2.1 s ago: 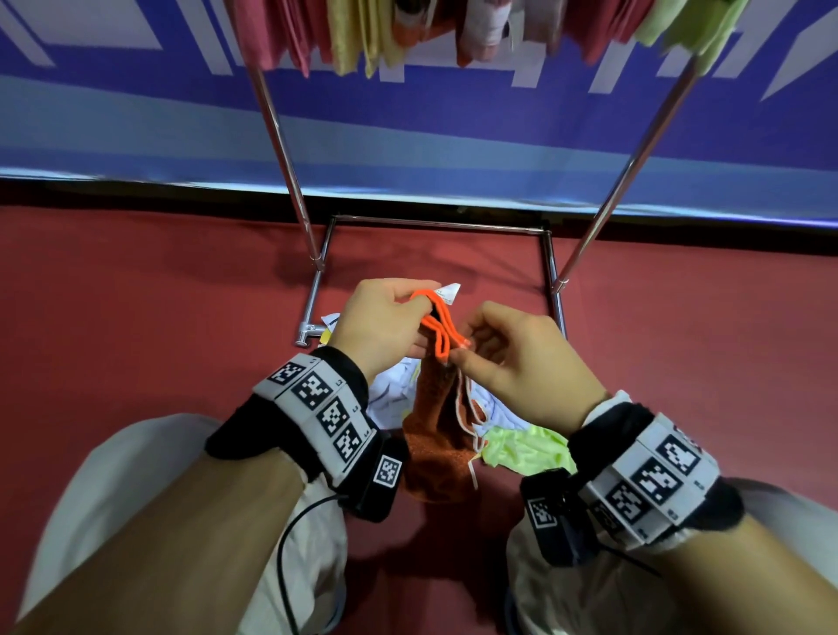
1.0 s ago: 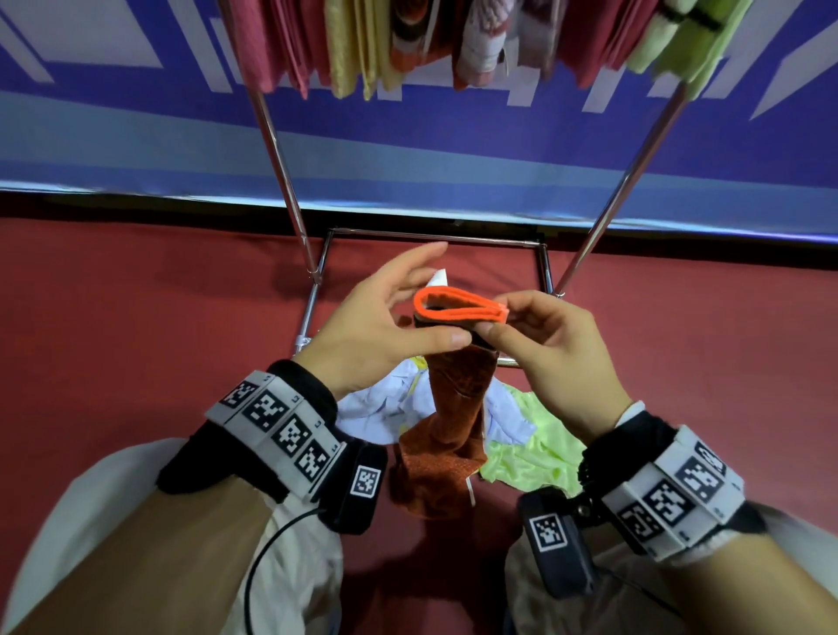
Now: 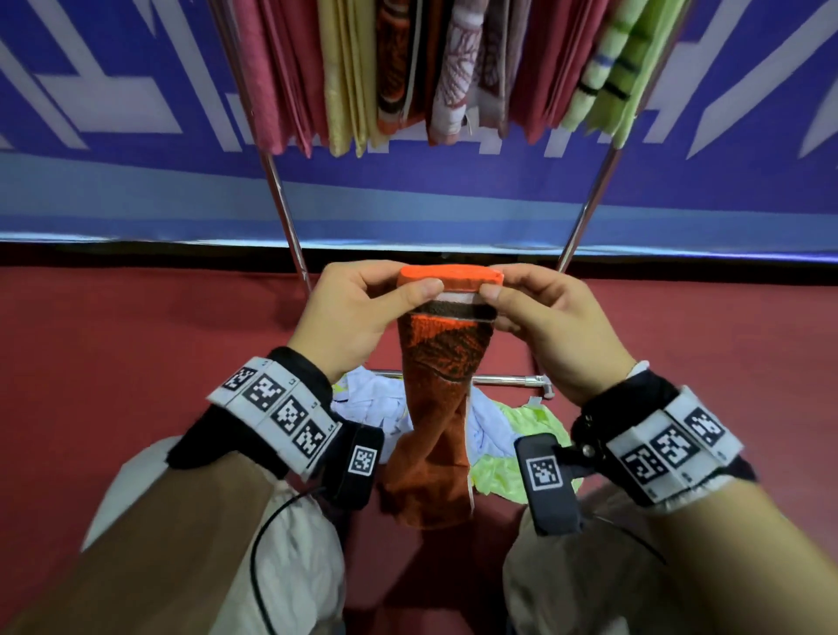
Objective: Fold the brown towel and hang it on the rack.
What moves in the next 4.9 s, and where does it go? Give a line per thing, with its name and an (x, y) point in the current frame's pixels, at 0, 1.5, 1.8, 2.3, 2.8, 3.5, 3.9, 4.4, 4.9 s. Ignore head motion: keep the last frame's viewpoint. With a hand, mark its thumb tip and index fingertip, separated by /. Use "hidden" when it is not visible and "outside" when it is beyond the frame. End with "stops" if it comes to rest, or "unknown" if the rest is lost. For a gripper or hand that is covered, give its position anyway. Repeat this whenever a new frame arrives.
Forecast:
orange-brown patterned towel: (439, 399) (446, 371) (437, 373) (421, 349) (462, 364) (451, 376) (458, 343) (468, 344) (480, 348)
left hand: (436, 282)/(439, 280) (469, 403)/(458, 363) (446, 351)/(453, 326) (433, 305)/(442, 283) (472, 350)/(473, 346) (456, 338)/(467, 335) (446, 369)/(448, 355) (432, 404)/(432, 395) (429, 464)/(434, 438)
right hand: (484, 287)/(472, 277) (484, 199)/(439, 222) (448, 296)/(423, 299) (413, 405)/(401, 386) (475, 306)/(458, 305) (465, 305)/(426, 317) (490, 284)/(445, 298) (526, 258)/(477, 268) (564, 246)/(512, 250)

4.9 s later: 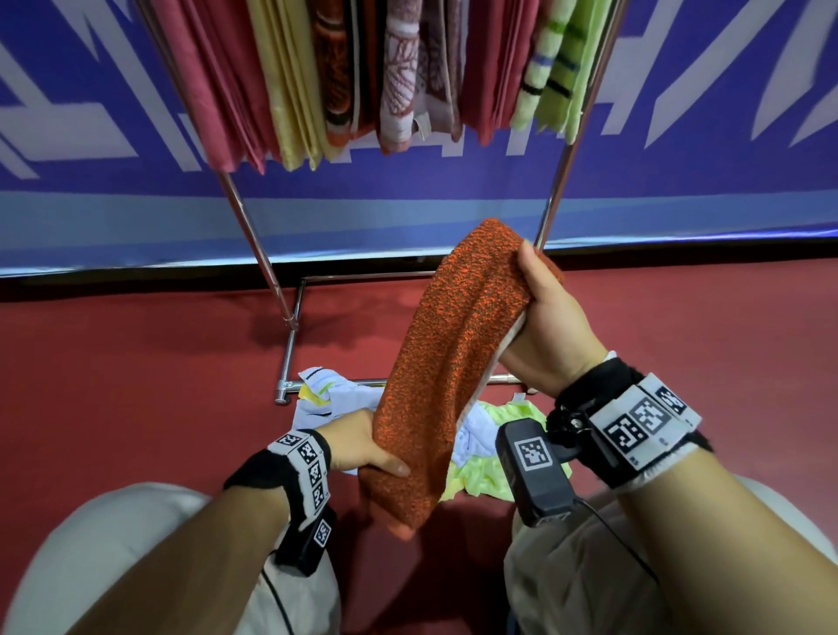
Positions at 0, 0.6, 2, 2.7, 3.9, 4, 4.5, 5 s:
orange-brown patterned towel: (445, 354) (445, 357) (415, 370) (420, 381) (422, 383) (419, 384) (407, 363) (389, 362)
left hand: (407, 473)/(411, 446) (389, 493)/(389, 473) (422, 333)/(440, 322) (406, 311)/(415, 313) (426, 361)/(429, 337) (425, 356)/(430, 338) (402, 316)/(410, 302) (369, 287)/(380, 286)
right hand: (513, 247)/(463, 255) (517, 248)/(465, 259) (443, 330)/(417, 339) (416, 328)/(429, 370) (459, 299)/(447, 320) (470, 299)/(458, 322) (404, 396)/(393, 367) (403, 400)/(396, 396)

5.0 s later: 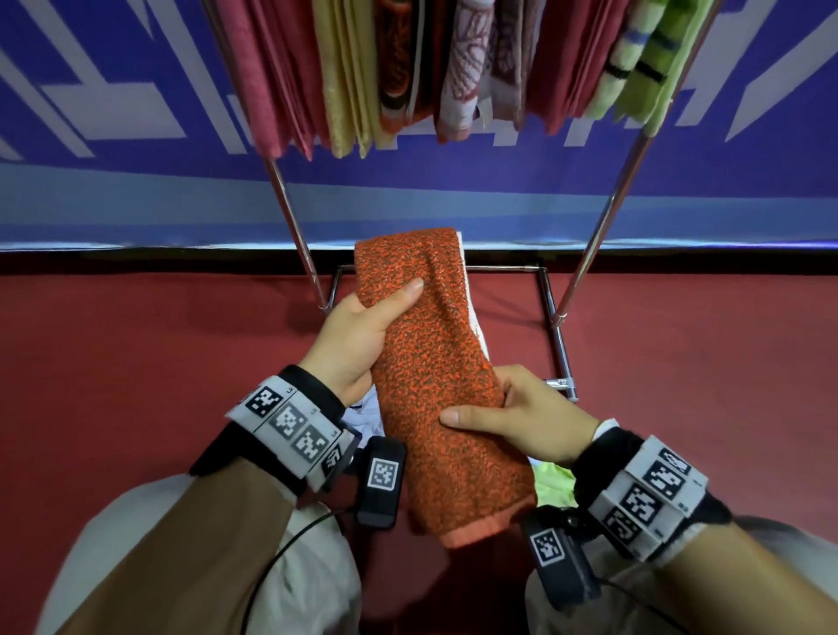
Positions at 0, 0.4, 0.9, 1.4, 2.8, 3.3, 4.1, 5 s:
orange-brown patterned towel: (435, 373) (437, 392) (472, 410) (471, 422) hidden hidden outside outside
left hand: (418, 291)/(429, 289) (427, 310)/(424, 303) (469, 383)/(483, 319) (470, 399)/(481, 340) (111, 326)/(253, 262) outside outside outside
right hand: (448, 417)/(440, 411) (445, 410)/(432, 402) (464, 391)/(458, 382) (459, 344)/(436, 380) unknown

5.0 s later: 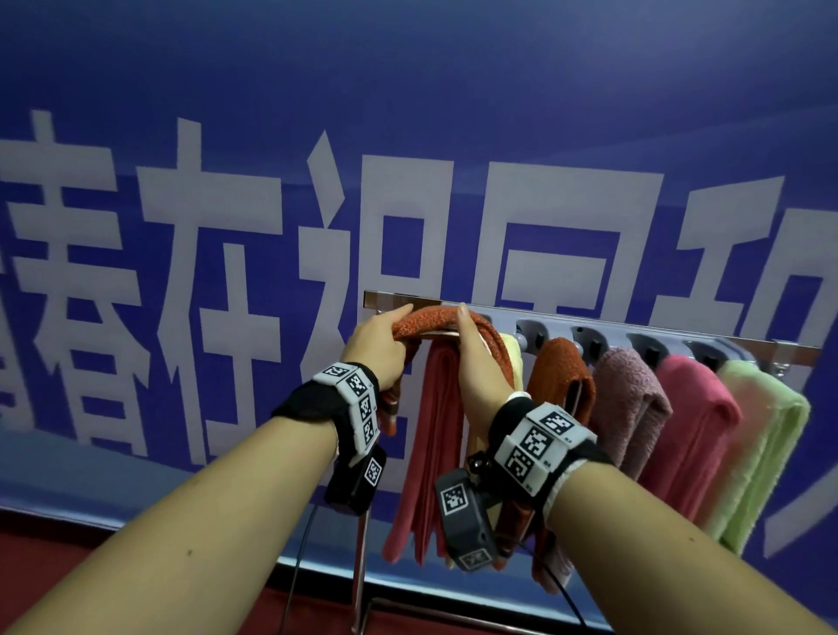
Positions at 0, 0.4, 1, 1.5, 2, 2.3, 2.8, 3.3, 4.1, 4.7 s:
orange-brown patterned towel: (429, 325) (446, 341) (454, 350) (445, 357) (439, 362) (437, 366) stops
left hand: (395, 341)/(419, 300) (420, 369)/(444, 366) (433, 359)/(456, 338) (428, 336)/(448, 335) (415, 344)/(451, 356) (420, 349)/(444, 361) (421, 424)/(408, 429) (546, 590)/(561, 606) outside outside
right hand: (462, 299)/(453, 337) (467, 341)/(441, 359) (505, 325)/(469, 335) (477, 331)/(437, 344) (454, 331)/(440, 346) (455, 354)/(419, 369) (519, 434)/(478, 443) (663, 615)/(568, 608) outside outside

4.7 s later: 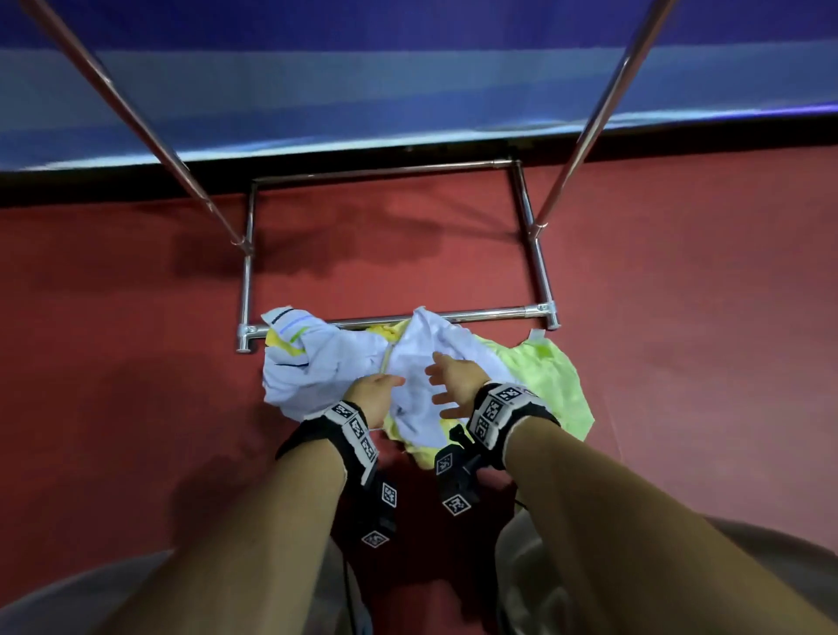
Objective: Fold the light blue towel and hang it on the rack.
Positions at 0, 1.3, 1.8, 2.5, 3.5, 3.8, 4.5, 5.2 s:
light blue towel: (422, 373) (424, 379) (360, 474) hidden (374, 488) (383, 453) (396, 432) (366, 414)
left hand: (399, 380)/(399, 383) (381, 335)/(382, 286) (372, 315)/(334, 216) unknown
right hand: (434, 355)/(423, 376) (409, 316)/(423, 325) unknown

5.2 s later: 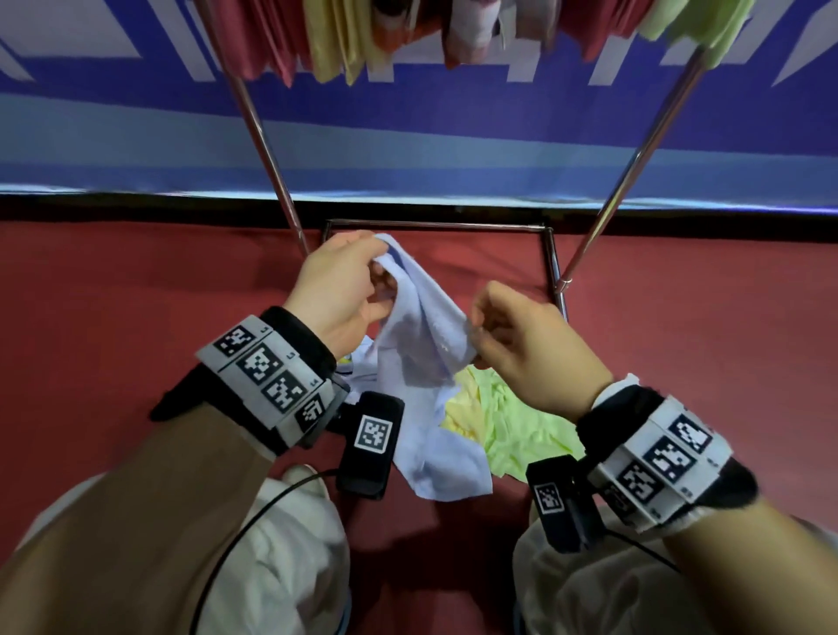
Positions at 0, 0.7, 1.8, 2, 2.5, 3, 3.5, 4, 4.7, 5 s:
light blue towel: (422, 367) (432, 362) (466, 361) (467, 363) (431, 359) (442, 357) (443, 374) (496, 446) (560, 620) (462, 501)
left hand: (387, 253)/(388, 240) (411, 251)/(403, 252) (401, 295)/(413, 317) (441, 304)/(399, 320) (399, 256)/(365, 276) (394, 266)/(376, 275) (380, 243)/(382, 218) outside unknown
right hand: (479, 335)/(476, 327) (441, 359)/(454, 345) (526, 274)/(541, 289) (529, 273)/(560, 292) (505, 306)/(527, 313) (525, 292)/(526, 303) (555, 278)/(550, 280) outside unknown

